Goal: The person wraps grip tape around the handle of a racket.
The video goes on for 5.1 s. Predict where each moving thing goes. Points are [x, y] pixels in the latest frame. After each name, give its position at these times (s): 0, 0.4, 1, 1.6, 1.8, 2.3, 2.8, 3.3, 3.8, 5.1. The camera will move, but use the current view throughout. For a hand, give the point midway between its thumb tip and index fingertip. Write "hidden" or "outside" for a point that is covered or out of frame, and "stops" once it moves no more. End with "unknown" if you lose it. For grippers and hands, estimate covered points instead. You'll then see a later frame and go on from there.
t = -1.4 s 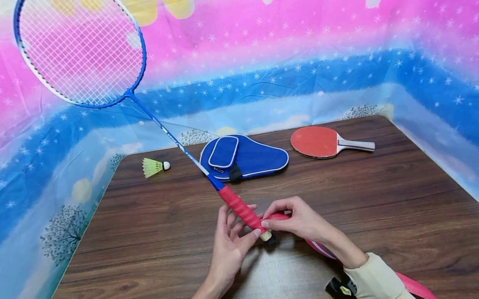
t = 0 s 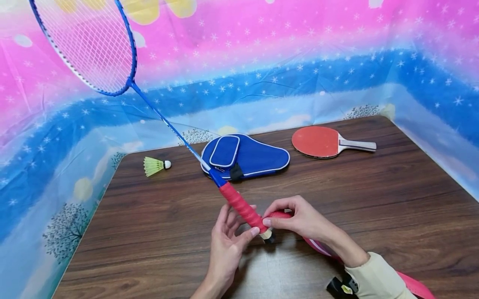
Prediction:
blue and white badminton racket: [152, 106] [150, 117] [141, 114] [137, 117] [135, 119] [133, 121] [110, 136] [124, 124] [134, 118] [157, 103]

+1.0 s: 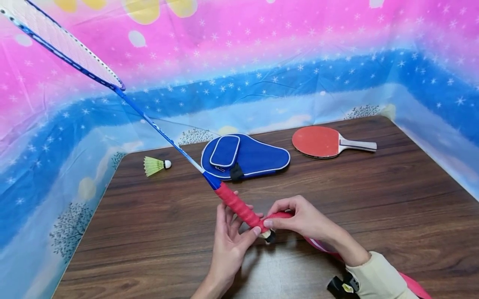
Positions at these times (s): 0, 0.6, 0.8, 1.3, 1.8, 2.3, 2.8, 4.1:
blue and white badminton racket: [141, 114] [137, 117] [135, 119] [133, 121] [110, 136] [124, 124] [134, 118] [157, 103]

